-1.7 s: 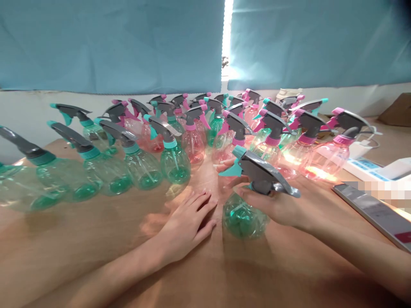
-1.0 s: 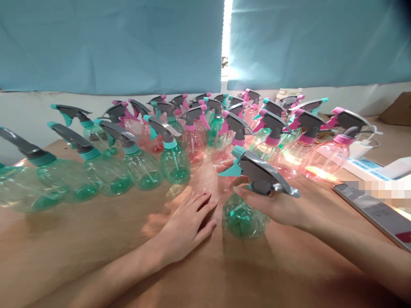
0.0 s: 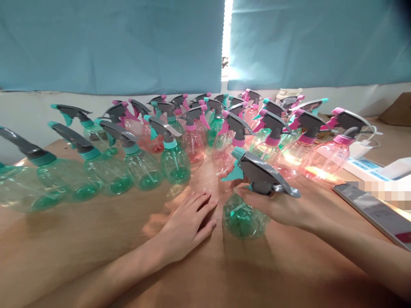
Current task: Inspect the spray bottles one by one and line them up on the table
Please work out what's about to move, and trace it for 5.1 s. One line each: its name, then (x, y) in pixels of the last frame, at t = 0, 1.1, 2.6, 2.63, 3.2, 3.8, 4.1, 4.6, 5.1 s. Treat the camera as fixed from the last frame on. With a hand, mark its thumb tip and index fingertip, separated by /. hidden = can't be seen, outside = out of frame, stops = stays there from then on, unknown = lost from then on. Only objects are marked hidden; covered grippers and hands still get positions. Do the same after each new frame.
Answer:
green spray bottle with teal trigger: (249, 204) (249, 203) (253, 204) (253, 204) (210, 174) (203, 161) (204, 159) (204, 154) (204, 154)
left hand: (215, 221)/(219, 204) (215, 221)/(219, 203) (214, 219)/(217, 201) (214, 220)/(217, 202) (195, 228)/(202, 211) (195, 231)/(203, 211) (195, 231)/(203, 212) (195, 230)/(203, 215) (194, 226)/(202, 210)
right hand: (242, 191)/(235, 189) (238, 188)/(234, 190) (247, 219)/(256, 201) (248, 220)/(256, 198) (202, 184)/(212, 165) (196, 166)/(206, 159) (196, 164)/(204, 156) (214, 173)/(217, 160) (228, 156)/(243, 139)

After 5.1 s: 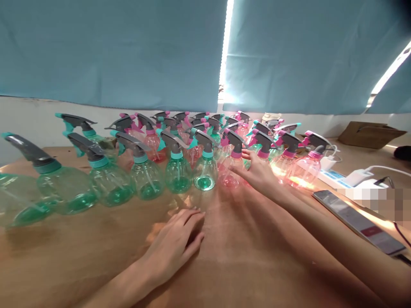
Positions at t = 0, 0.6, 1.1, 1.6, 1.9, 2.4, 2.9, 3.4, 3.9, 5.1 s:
light pink spray bottle: (232, 164) (244, 181) (266, 214) (285, 213) (294, 205) (285, 189) (279, 188) stops
left hand: (200, 233)/(206, 217) (214, 225)/(214, 207) (268, 246)/(253, 194) (291, 252)/(278, 205) (263, 236)/(258, 200) (243, 228)/(243, 205) (240, 223)/(238, 205) stops
right hand: (229, 166)/(240, 152) (238, 184)/(247, 175) (262, 222)/(261, 200) unknown

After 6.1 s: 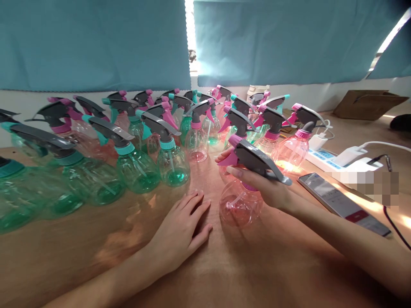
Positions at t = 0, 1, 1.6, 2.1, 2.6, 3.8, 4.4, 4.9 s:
light pink spray bottle: (244, 193) (246, 197) (246, 197) (243, 199) (239, 207) stops
right hand: (229, 169)/(222, 162) (230, 169)/(239, 175) (231, 169)/(221, 166) (228, 173)/(214, 155) (221, 192)/(210, 171) (233, 202)/(228, 209) (226, 199)/(210, 165) (226, 198)/(210, 167)

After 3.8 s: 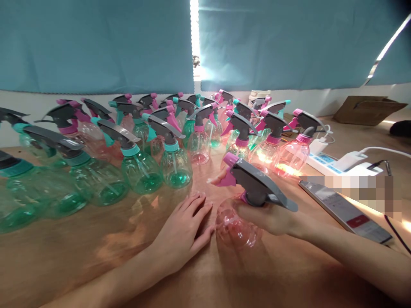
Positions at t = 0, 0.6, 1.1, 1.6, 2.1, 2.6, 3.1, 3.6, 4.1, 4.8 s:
right hand: (236, 204)/(231, 211) (229, 201)/(213, 167) stops

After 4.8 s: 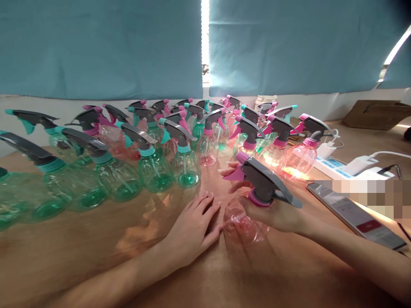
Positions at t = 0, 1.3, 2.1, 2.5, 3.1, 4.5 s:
light pink spray bottle: (250, 209) (252, 210) (223, 171) (218, 163) (215, 159) (216, 159)
deeper pink spray bottle: (247, 151) (247, 151) (247, 151) (247, 151) (247, 151) (247, 161)
left hand: (221, 225)/(223, 205) (221, 222)/(222, 206) (207, 228)/(208, 209) (207, 228)/(209, 210) (207, 228)/(210, 211) (231, 207)/(233, 198)
right hand: (238, 197)/(222, 178) (230, 203)/(233, 182) (218, 180)/(226, 155) (212, 168)/(221, 146) (210, 164)/(218, 143) (241, 161)/(251, 153)

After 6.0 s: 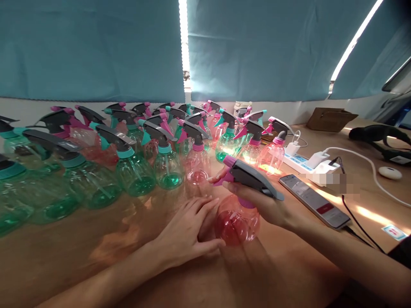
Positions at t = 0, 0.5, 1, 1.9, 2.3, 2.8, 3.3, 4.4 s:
left hand: (224, 244)/(220, 202) (203, 229)/(203, 205) stops

